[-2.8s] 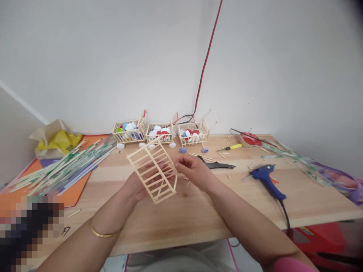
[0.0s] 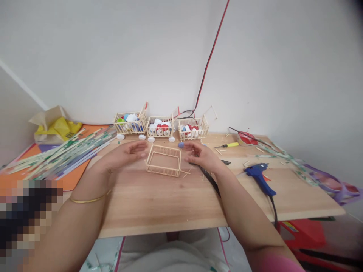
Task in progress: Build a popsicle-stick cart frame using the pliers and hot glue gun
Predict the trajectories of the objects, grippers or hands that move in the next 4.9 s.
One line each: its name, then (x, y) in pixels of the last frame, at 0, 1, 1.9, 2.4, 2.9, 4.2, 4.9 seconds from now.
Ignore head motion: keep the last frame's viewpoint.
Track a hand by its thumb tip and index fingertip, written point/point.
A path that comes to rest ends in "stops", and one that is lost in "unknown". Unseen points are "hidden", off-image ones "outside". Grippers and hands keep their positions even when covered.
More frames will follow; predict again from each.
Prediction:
wooden stick cart frame: (164, 161) (164, 162) (164, 162) (163, 158) (163, 158) (162, 147) (173, 159)
left hand: (147, 158)/(149, 145) (145, 176)/(152, 145) (152, 176)/(157, 144) (152, 171)/(154, 140) (153, 171)/(155, 139) (155, 159)/(150, 127) (157, 175)/(160, 136)
right hand: (185, 159)/(182, 145) (180, 176)/(177, 149) (179, 175)/(177, 149) (180, 170)/(179, 145) (179, 168)/(178, 146) (192, 147)/(191, 145) (183, 159)/(181, 153)

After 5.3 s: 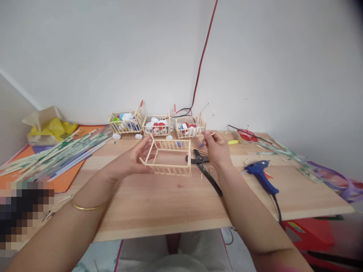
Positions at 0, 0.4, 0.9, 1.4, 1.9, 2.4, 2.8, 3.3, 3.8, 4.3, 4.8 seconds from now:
wooden stick cart frame: (169, 156) (172, 162) (173, 161) (166, 151) (168, 152) (175, 153) (180, 152) (154, 132) (158, 135) (161, 132) (161, 132)
left hand: (155, 172)/(153, 133) (160, 175)/(160, 139) (161, 174)/(161, 137) (157, 164)/(148, 129) (158, 165)/(150, 130) (168, 165)/(164, 137) (172, 165)/(179, 145) (154, 149)/(130, 117) (143, 138)/(151, 129) (137, 134)/(160, 143) (140, 137)/(163, 143)
right hand: (204, 133)/(201, 137) (179, 154)/(179, 154) (183, 146)/(184, 148) (232, 125)/(233, 129) (204, 136)/(203, 137) (174, 148)/(176, 146) (176, 145)/(174, 150) (235, 127)/(227, 127) (211, 134)/(213, 144) (195, 143)/(192, 146) (177, 159)/(177, 149)

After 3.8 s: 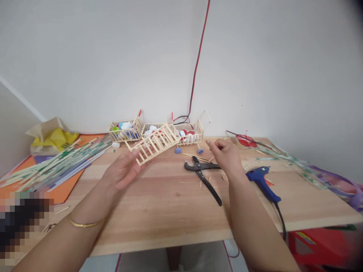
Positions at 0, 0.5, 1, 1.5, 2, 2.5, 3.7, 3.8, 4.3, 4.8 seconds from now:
wooden stick cart frame: (155, 144) (158, 141) (159, 141) (170, 147) (169, 146) (172, 150) (157, 141) (159, 142) (155, 138) (167, 147)
left hand: (140, 148)/(148, 138) (135, 144)/(157, 152) (138, 146)/(161, 152) (149, 153)/(165, 155) (152, 154)/(166, 155) (156, 157)/(165, 155) (134, 146)/(158, 153) (136, 147)/(159, 154) (134, 145)/(151, 148) (149, 154)/(162, 151)
right hand: (208, 142)/(211, 151) (192, 151)/(189, 154) (174, 167)/(174, 158) (163, 173)/(161, 161) (180, 163)/(178, 164) (169, 170)/(166, 172) (170, 167)/(169, 162) (170, 167)/(169, 165) (197, 152)/(191, 149) (170, 166)/(167, 164)

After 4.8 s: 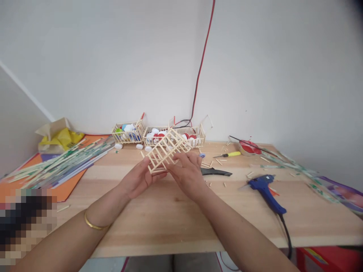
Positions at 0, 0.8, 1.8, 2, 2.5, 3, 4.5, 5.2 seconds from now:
wooden stick cart frame: (168, 150) (167, 151) (163, 147) (165, 153) (167, 153) (162, 164) stops
left hand: (150, 157)/(162, 155) (149, 156)/(160, 152) (141, 149)/(157, 155) (143, 150)/(160, 161) (144, 159)/(148, 167) (147, 170)/(145, 181) outside/(70, 142) (128, 146)/(134, 142)
right hand: (170, 170)/(167, 167) (172, 168)/(167, 162) (192, 155)/(192, 145) (190, 157)/(187, 148) (185, 158)/(187, 149) (176, 164)/(178, 157) (209, 143)/(208, 156) (204, 166)/(204, 168)

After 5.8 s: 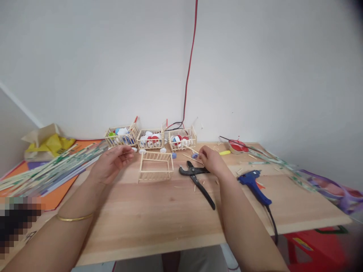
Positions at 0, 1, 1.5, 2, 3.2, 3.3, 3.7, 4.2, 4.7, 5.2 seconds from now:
wooden stick cart frame: (156, 166) (156, 166) (156, 166) (161, 171) stops
thin wooden stick: (193, 159) (176, 154) (166, 155) (161, 161) (183, 157) (183, 157) (181, 151) (184, 154) (183, 150) (183, 149)
left hand: (124, 147)/(128, 148) (141, 173)/(140, 143) (146, 175)/(142, 146) (150, 183)/(151, 151) (142, 163)/(142, 149) (139, 156)/(139, 150) (139, 155)/(139, 153) (138, 155)/(139, 156) (143, 184)/(144, 148) (148, 186)/(148, 151)
right hand: (201, 156)/(199, 157) (184, 161)/(179, 159) (181, 157)/(174, 156) (170, 163)/(167, 164) (184, 153)/(181, 148) (184, 153)/(181, 148) (184, 151)/(182, 151) (187, 148)/(181, 153) (185, 149)/(182, 155) (185, 150)/(184, 156)

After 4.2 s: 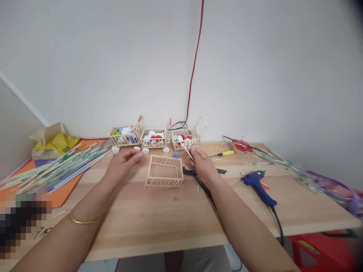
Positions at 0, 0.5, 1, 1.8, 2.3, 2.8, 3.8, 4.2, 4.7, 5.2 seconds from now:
wooden stick cart frame: (164, 172) (164, 172) (166, 170) (159, 159) (160, 160) (160, 160) (162, 163) stops
thin wooden stick: (188, 153) (187, 150) (187, 148) hidden hidden hidden (184, 160) stops
left hand: (143, 154)/(143, 155) (147, 183)/(148, 147) (152, 184)/(152, 150) (144, 165)/(147, 146) (146, 167)/(147, 145) (146, 167)/(147, 145) (150, 180)/(148, 146) stops
right hand: (191, 148)/(185, 153) (189, 149)/(186, 155) (189, 149)/(188, 156) (185, 154)/(182, 147) (180, 161)/(179, 147) (179, 162)/(178, 147) (175, 168)/(176, 150) (175, 170)/(175, 153) stops

